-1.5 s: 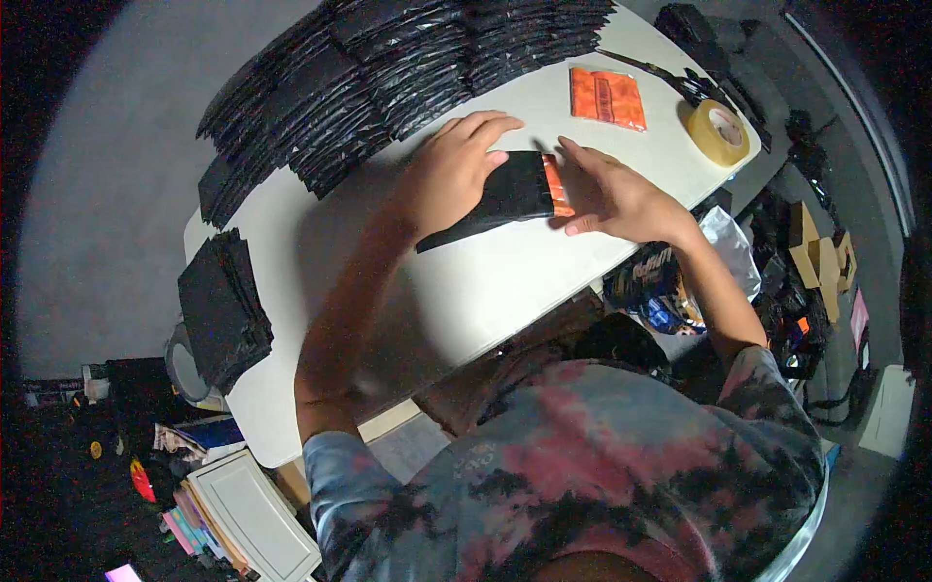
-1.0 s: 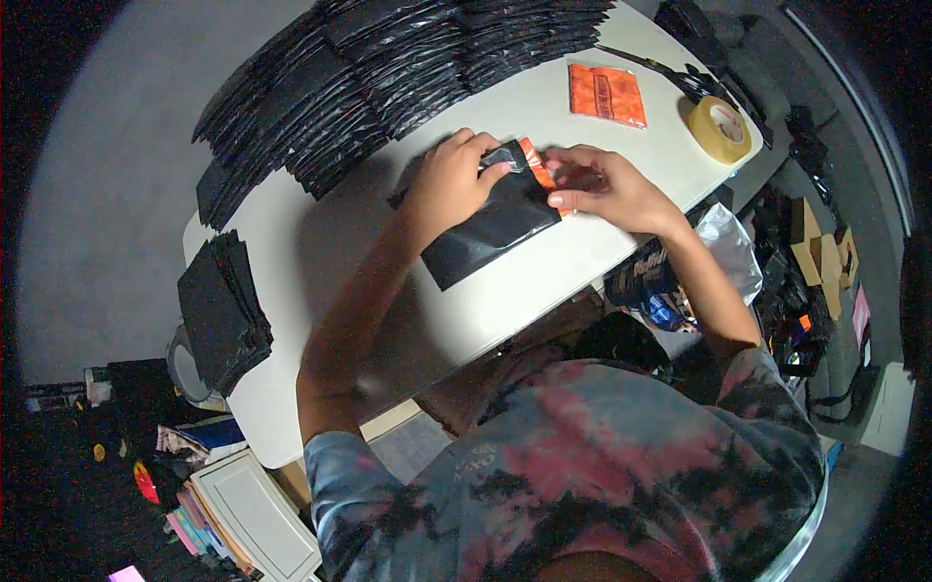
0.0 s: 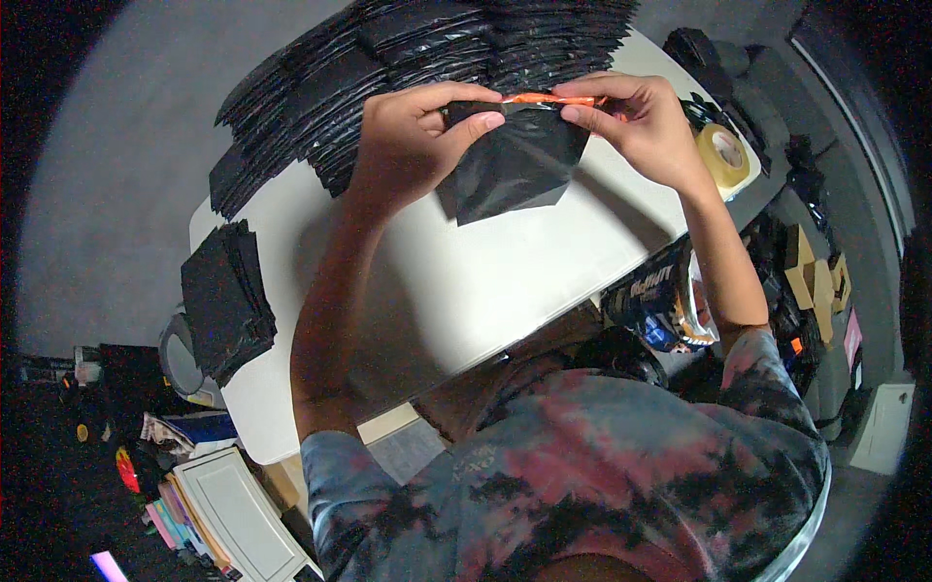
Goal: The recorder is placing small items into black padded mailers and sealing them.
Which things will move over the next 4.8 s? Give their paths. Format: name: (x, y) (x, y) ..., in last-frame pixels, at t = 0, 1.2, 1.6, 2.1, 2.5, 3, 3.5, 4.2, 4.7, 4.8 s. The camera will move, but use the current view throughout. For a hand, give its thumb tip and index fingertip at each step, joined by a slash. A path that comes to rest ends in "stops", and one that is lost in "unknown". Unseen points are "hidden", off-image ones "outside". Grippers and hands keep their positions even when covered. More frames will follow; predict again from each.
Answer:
black plastic mailer: (515, 160) (515, 154) (515, 150) (514, 143) (535, 108) (541, 121) (520, 176) (518, 175) (524, 158) (524, 157)
left hand: (487, 124)/(483, 102) (498, 119)/(492, 104) (489, 115)/(482, 103) (496, 105)/(477, 65) (513, 128)/(462, 43) (509, 160)/(501, 136) (512, 186)/(493, 137) (505, 211)/(490, 154) (562, 185)/(526, 134) (559, 181)/(519, 133)
right hand: (565, 112)/(556, 92) (545, 113)/(537, 106) (540, 104)/(537, 98) (536, 103)/(544, 103) (559, 68)/(564, 61) (564, 73)/(566, 55) (516, 179)/(514, 140) (516, 199)/(516, 147) (515, 202)/(507, 149) (516, 204)/(507, 152)

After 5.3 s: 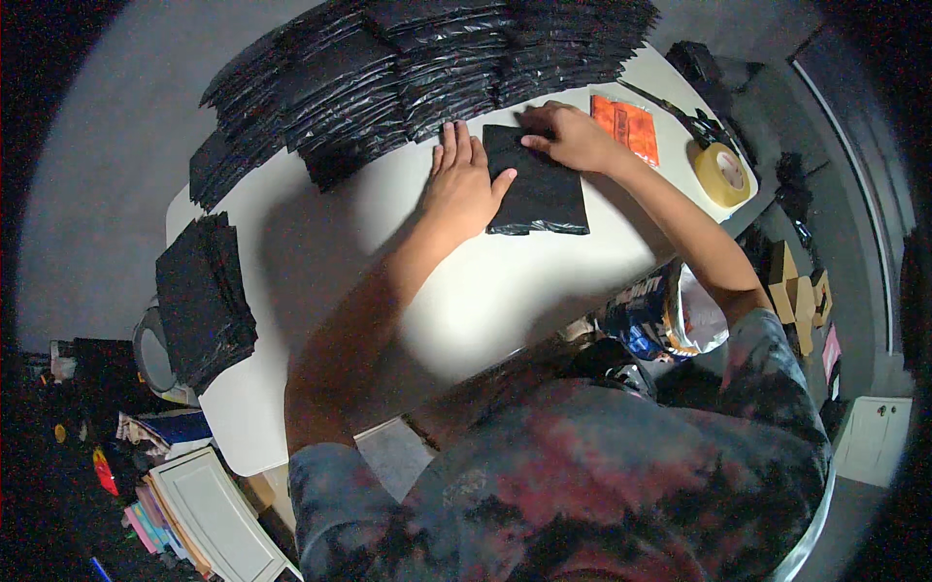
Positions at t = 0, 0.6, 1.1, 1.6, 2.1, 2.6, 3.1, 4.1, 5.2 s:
black plastic mailer: (534, 182) (528, 144) (527, 125) (539, 150) (539, 168) (540, 186) (540, 176) (522, 178) (524, 181)
left hand: (511, 171)/(471, 135) (511, 126)/(511, 130) (487, 101)/(485, 120) (491, 104)/(488, 127) (505, 135)/(497, 149) (497, 227)/(508, 217) (518, 204)/(515, 177) (502, 195)/(508, 150) unknown
right hand: (522, 142)/(526, 120) (543, 91)/(551, 65) (580, 108)/(594, 139) (586, 130)/(620, 153) (586, 151)/(599, 157) (600, 234)/(592, 222) (587, 202)/(589, 198) (531, 188)/(524, 134) (526, 194)/(517, 144)

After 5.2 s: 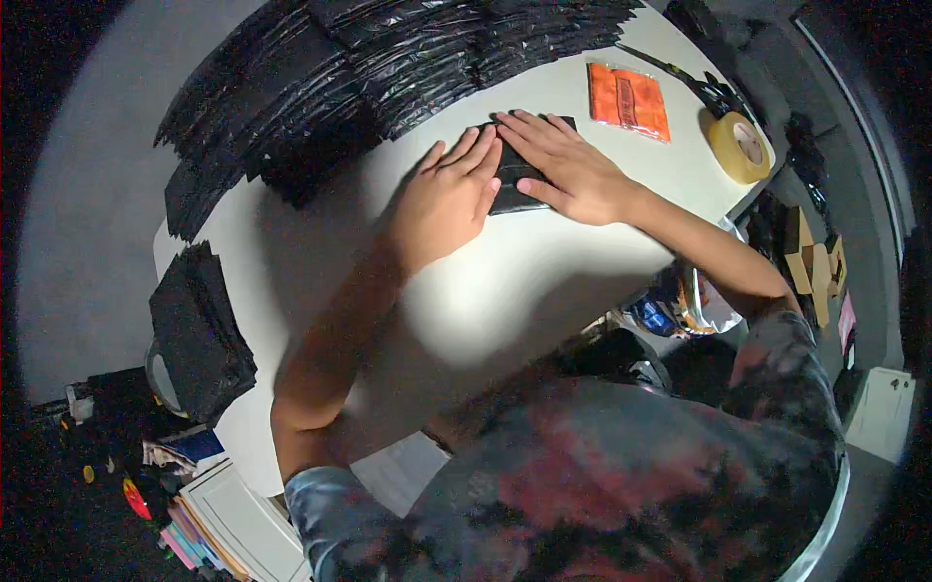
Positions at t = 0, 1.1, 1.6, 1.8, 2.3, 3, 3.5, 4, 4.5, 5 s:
black plastic mailer: (517, 169) (535, 170) (539, 166) (526, 165) (383, 269) (348, 305) (347, 308) (345, 311) (353, 306) (354, 297)
piece of clear tape: hidden hidden hidden hidden hidden hidden (403, 447) (393, 452) (326, 303) (326, 284)
right hand: (520, 184)/(504, 127) (556, 167)/(531, 116) (580, 181)/(559, 136) (574, 179)/(551, 143) (435, 235)/(395, 239) (396, 269)/(368, 287) (397, 277)/(365, 287) (395, 287)/(367, 292) (392, 284)/(366, 292) (360, 275)/(337, 265)

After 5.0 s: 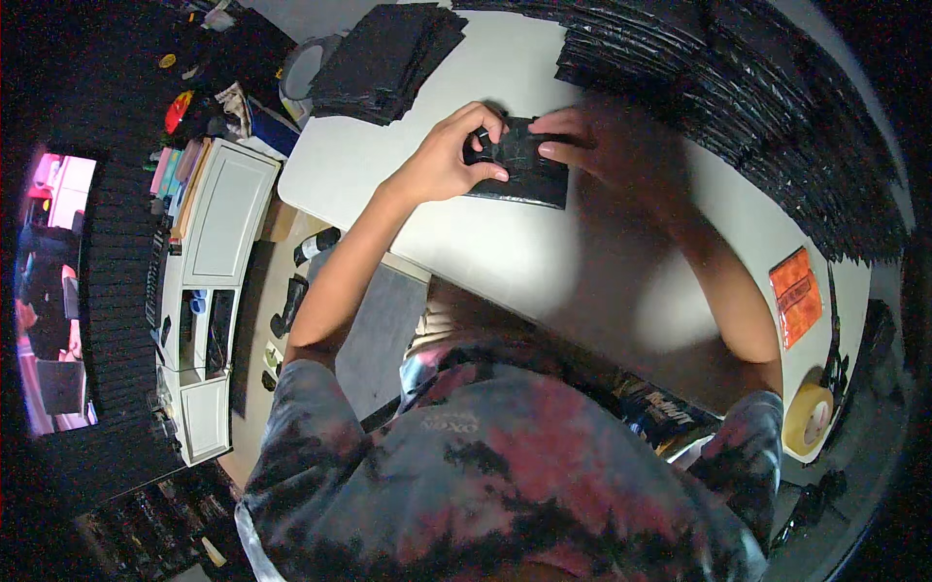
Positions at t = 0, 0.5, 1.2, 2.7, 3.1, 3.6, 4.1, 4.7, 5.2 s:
black plastic mailer: (521, 163) (520, 163) (519, 159) (513, 158) (511, 157) (512, 156) (515, 155) (505, 150) (498, 147)
piece of clear tape: (517, 134) (513, 136) (518, 120) (507, 148) (505, 147) (507, 148) (512, 155) hidden hidden
left hand: (505, 177)/(493, 139) (503, 178)/(490, 141) (507, 172)/(503, 114) (489, 156)/(503, 130) (489, 157)/(505, 132) (489, 158)/(506, 137) (484, 162)/(498, 161) (485, 164)/(495, 155) (476, 148)/(483, 111)
right hand: (545, 156)/(536, 134) (525, 149)/(531, 129) (552, 123)/(557, 116) (522, 149)/(527, 154) (522, 150)/(526, 153) (525, 150)/(531, 154) (523, 154)/(535, 159) (501, 188)/(500, 134) (506, 199)/(508, 151)

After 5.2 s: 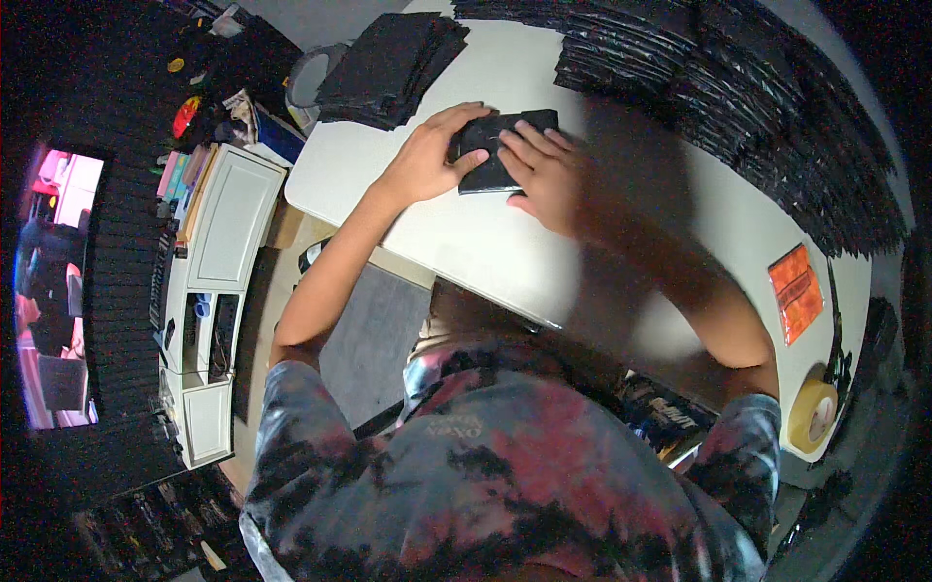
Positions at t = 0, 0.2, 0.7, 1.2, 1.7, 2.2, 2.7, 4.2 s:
black plastic mailer: (502, 150) (508, 148) (506, 172) (513, 166) (513, 167) (509, 150) (498, 155) outside
left hand: (481, 151)/(488, 115) (477, 165)/(476, 131) (468, 140)/(463, 111) (509, 165)/(504, 121) (511, 171)/(500, 123) (489, 191)/(500, 155) (499, 212)/(510, 199) outside
right hand: (510, 201)/(512, 154) (537, 196)/(532, 180) (530, 123)/(519, 98) (507, 195)/(509, 134) (506, 197)/(510, 133) (560, 133)/(550, 113) (561, 141)/(552, 134) (588, 125)/(580, 120)

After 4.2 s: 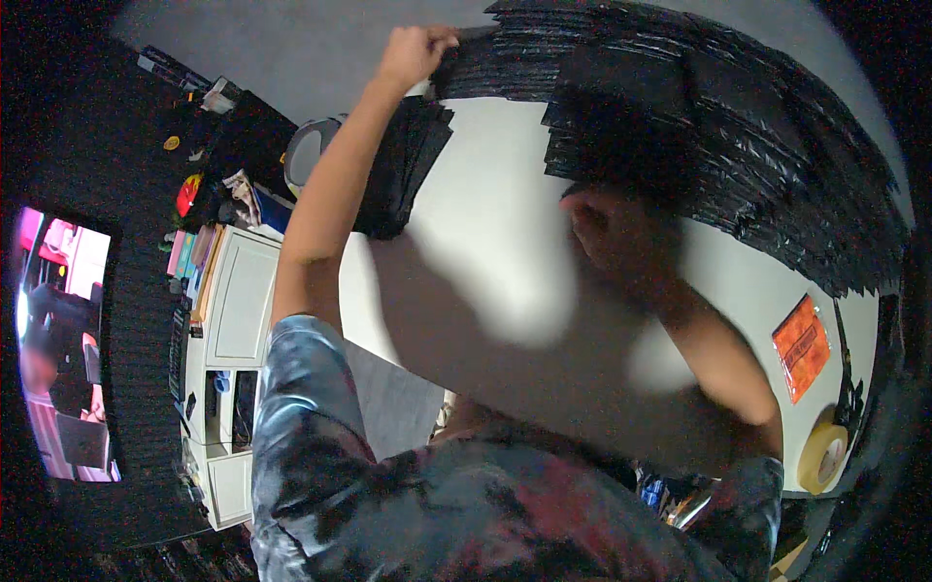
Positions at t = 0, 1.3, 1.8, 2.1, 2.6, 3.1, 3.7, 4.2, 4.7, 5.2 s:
black plastic mailer: (466, 49) (477, 59) (488, 52) (456, 59) (456, 59) (456, 59) (456, 59) (456, 59) (456, 59) hidden
black plastic mailer: (403, 163) (403, 163) (403, 163) (403, 163) (357, 166) (516, 273) (504, 271) (487, 264) (484, 264) (470, 284)
left hand: (437, 38)/(443, 30) (485, 41)/(456, 41) (498, 44)/(465, 41) (446, 43)/(413, 45) (411, 192)/(379, 166) (468, 304)/(473, 272) (475, 280)/(473, 249) (477, 247)/(469, 203) (492, 263)/(465, 202) (466, 286)/(436, 226)
right hand: (576, 214)/(568, 208) (576, 220)/(565, 206) (577, 221)/(564, 200) (573, 217)/(563, 203) (575, 206)/(565, 187) (571, 194)/(566, 180) (562, 214)/(552, 200) (477, 265)/(481, 213) (491, 287)/(497, 210) (743, 323)/(765, 287)

